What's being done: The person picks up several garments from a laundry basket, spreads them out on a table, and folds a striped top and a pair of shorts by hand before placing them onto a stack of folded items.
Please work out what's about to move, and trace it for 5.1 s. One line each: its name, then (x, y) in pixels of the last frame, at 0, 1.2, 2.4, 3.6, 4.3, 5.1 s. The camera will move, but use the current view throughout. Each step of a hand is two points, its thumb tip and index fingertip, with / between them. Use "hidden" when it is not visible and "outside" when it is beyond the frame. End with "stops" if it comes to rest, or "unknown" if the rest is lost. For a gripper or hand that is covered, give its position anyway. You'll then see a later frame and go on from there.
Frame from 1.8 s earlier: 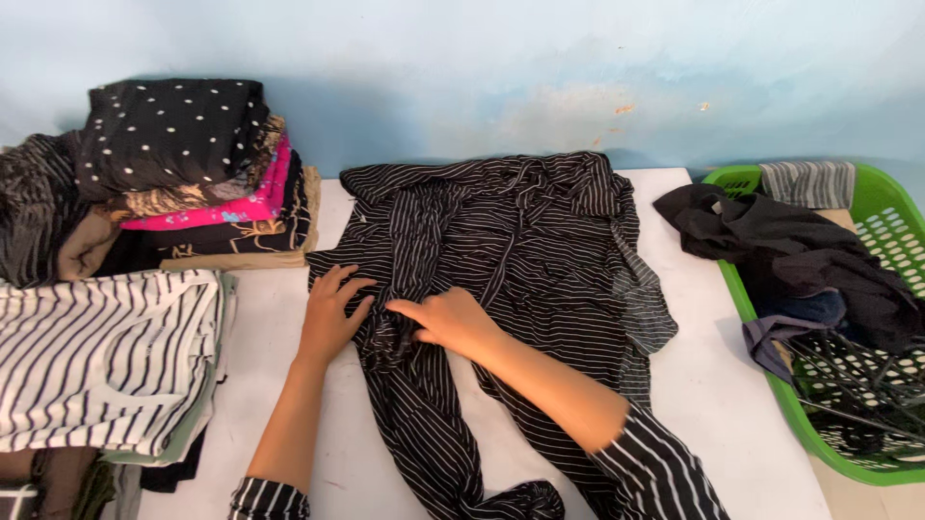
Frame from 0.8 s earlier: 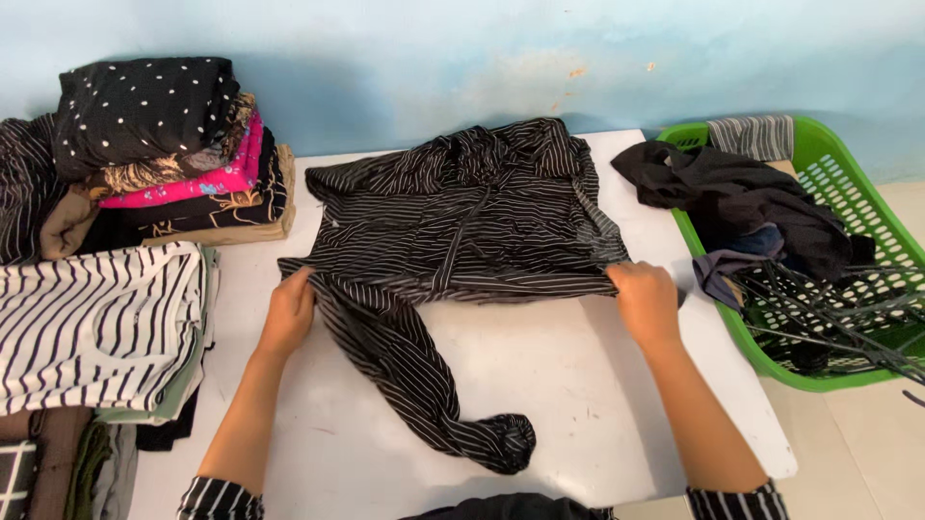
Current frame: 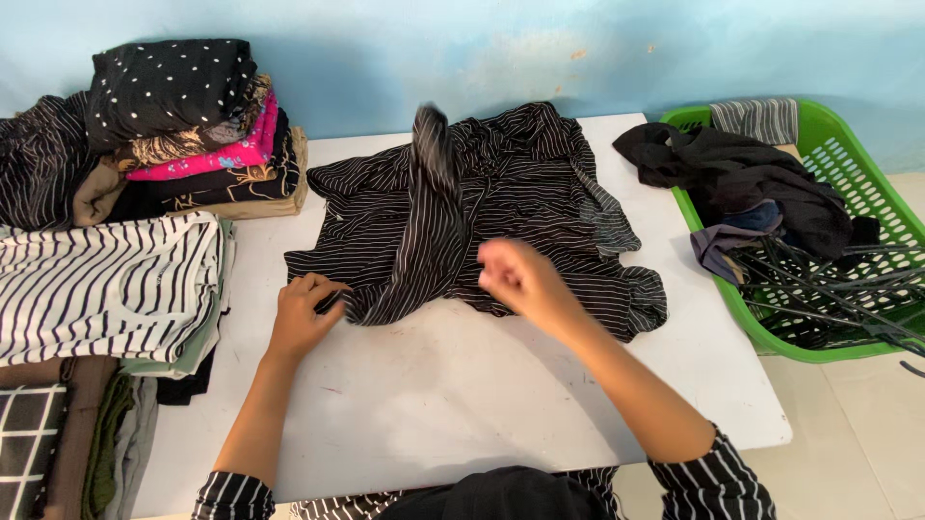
black pinstriped long-sleeve top: (470, 231) (453, 214) (450, 258) (456, 263) (459, 266) (454, 273)
left hand: (339, 302)/(347, 288) (291, 222)/(300, 228) (314, 326)/(296, 349) (362, 269)/(350, 274) (351, 251)/(344, 227) (319, 198)/(317, 194)
right hand: (490, 271)/(489, 236) (601, 194)/(594, 191) (567, 196)/(572, 183) (459, 225)/(458, 215) (492, 196)/(476, 151) (439, 224)/(444, 227)

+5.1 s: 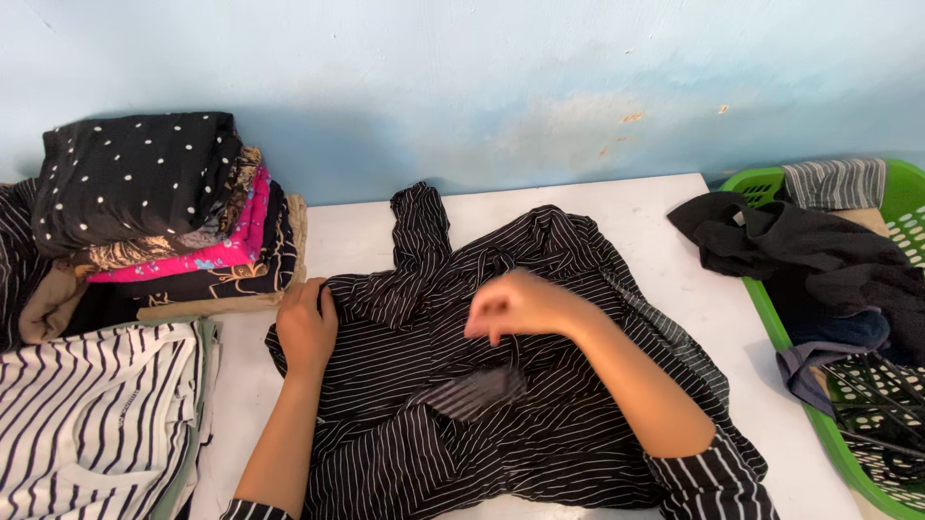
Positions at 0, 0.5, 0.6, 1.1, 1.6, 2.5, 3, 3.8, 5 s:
black pinstriped long-sleeve top: (484, 376) (466, 356) (463, 346) (474, 352) (476, 364) (479, 362) (489, 344) (476, 365) (484, 387)
left hand: (326, 288)/(323, 283) (281, 220)/(283, 212) (285, 215)/(280, 208) (371, 285)/(350, 259) (367, 300)/(348, 267) (343, 244)/(326, 240) (350, 197)/(316, 164) (256, 429)/(254, 420) outside/(316, 514)
right hand: (473, 337)/(477, 333) (579, 165)/(571, 160) (582, 156)/(602, 127) (649, 228)/(647, 205) (604, 303)/(613, 270) (609, 213)/(605, 197) (666, 178)/(674, 161) (493, 353)/(529, 371) (475, 386)/(479, 341)

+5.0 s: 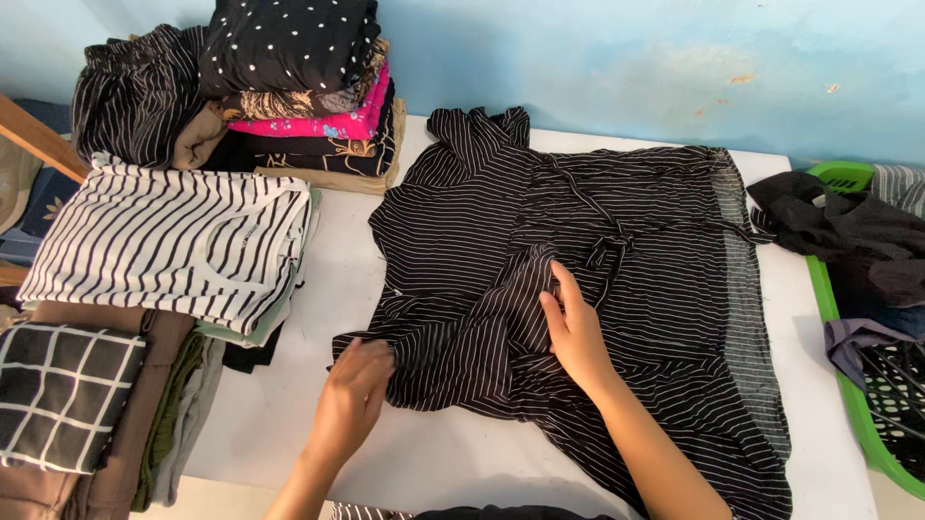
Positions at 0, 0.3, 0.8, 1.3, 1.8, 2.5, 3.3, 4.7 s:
black pinstriped long-sleeve top: (549, 296) (540, 299) (552, 288) (561, 307) (558, 295) (562, 286) (566, 276) (557, 290)
left hand: (387, 371)/(388, 360) (376, 244)/(379, 246) (381, 304)/(374, 300) (401, 280)/(392, 276) (384, 274)/(376, 269) (386, 278)/(378, 274) (472, 382)/(479, 338) (377, 333)/(364, 308)
right hand: (539, 296)/(550, 261) (544, 226)/(552, 196) (668, 390)/(683, 369) (708, 421)/(720, 415) (783, 289)/(785, 283) (826, 288)/(837, 271) (702, 426)/(714, 380) (766, 374)/(796, 370)

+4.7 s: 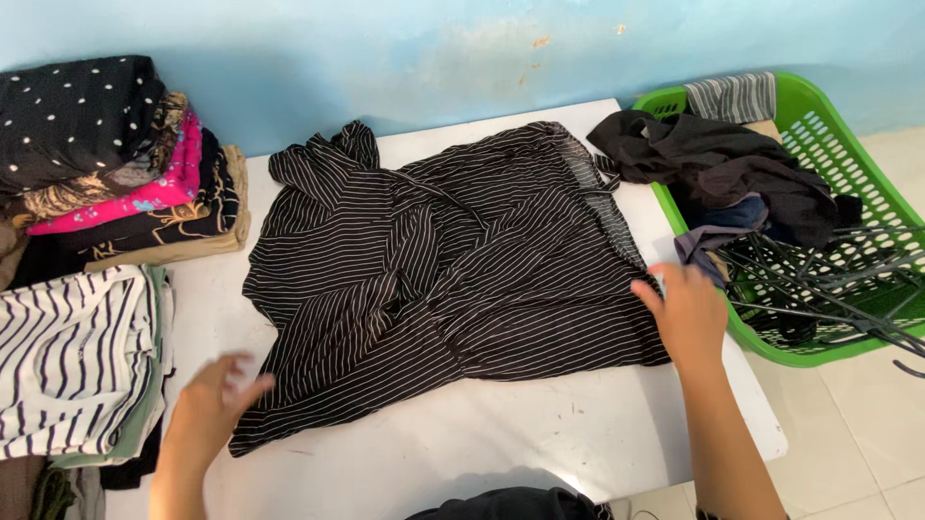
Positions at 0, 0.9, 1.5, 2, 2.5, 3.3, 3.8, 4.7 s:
black pinstriped long-sleeve top: (441, 274) (447, 267) (438, 262) (432, 257) (437, 260) (437, 264) (437, 274) (438, 278)
left hand: (269, 383)/(248, 363) (496, 292)/(484, 255) (471, 261)/(444, 241) (452, 278)/(443, 226) (461, 315)/(478, 279) (293, 416)/(308, 394) (343, 335)/(328, 299) (326, 331)/(306, 297)
right hand: (635, 285)/(657, 273) (606, 288)/(609, 273) (524, 192)/(523, 176) (551, 182)/(546, 167) (620, 272)/(609, 261) (577, 322)/(570, 302) (401, 242)/(401, 215) (422, 171)/(387, 163)

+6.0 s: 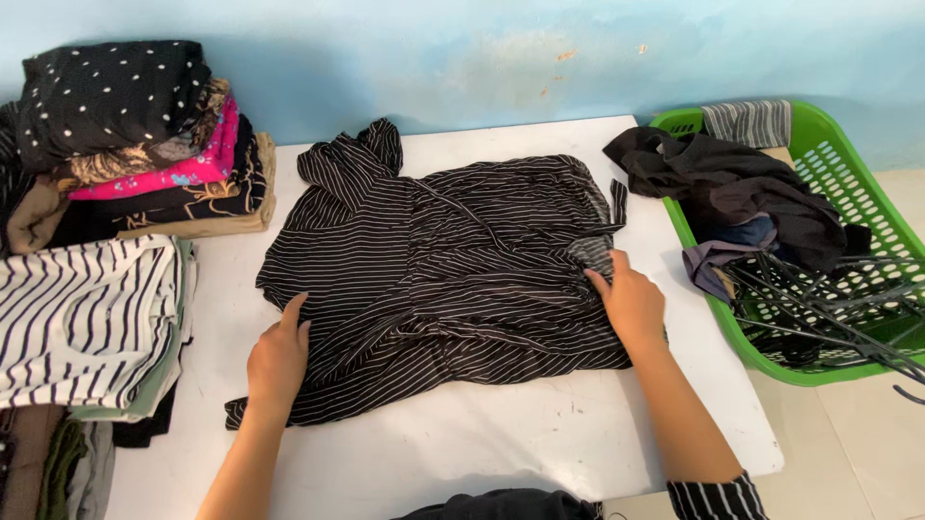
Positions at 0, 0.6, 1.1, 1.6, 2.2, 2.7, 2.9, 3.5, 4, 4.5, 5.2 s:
black pinstriped long-sleeve top: (431, 286) (430, 297) (432, 301) (441, 314) (440, 332) (446, 327) (453, 332) (418, 320) (444, 331) (451, 326) (448, 320)
left hand: (306, 325)/(295, 300) (321, 252)/(304, 220) (314, 213)/(299, 207) (241, 301)/(240, 294) (257, 329)/(262, 340) (360, 311)/(324, 258) (365, 317)/(324, 256) (328, 311)/(327, 315) (340, 312)/(331, 307) (474, 339)/(483, 298) (378, 275)/(358, 263)
right hand: (587, 270)/(616, 256) (537, 213)/(537, 187) (566, 170)/(555, 143) (638, 281)/(646, 262) (639, 332)/(634, 306) (399, 159)/(401, 154) (364, 163)/(394, 155) (461, 137)/(452, 116) (581, 289)/(592, 260) (520, 305)/(524, 267) (588, 253)/(597, 235)

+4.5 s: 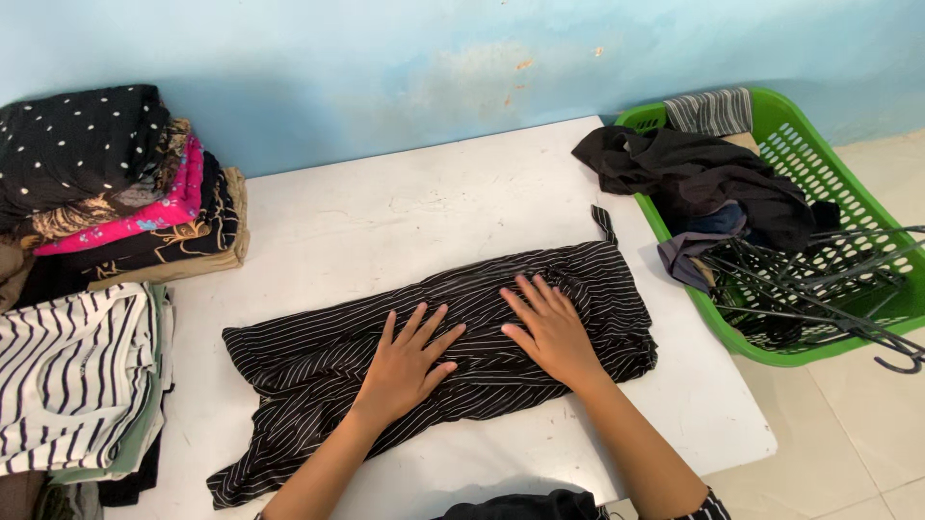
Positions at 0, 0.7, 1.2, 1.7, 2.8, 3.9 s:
black pinstriped long-sleeve top: (434, 354) (432, 346) (418, 341) (418, 341) (411, 344) (407, 347)
left hand: (458, 365)/(463, 322) (357, 308)/(335, 297) (307, 313)/(276, 321) (248, 326)/(235, 327) (263, 406)/(246, 382) (447, 323)/(450, 289)
right hand: (501, 326)/(502, 286) (566, 263)/(574, 245) (554, 222)/(577, 227) (593, 221)/(623, 221) (334, 323)/(340, 309) (533, 246)/(548, 220)

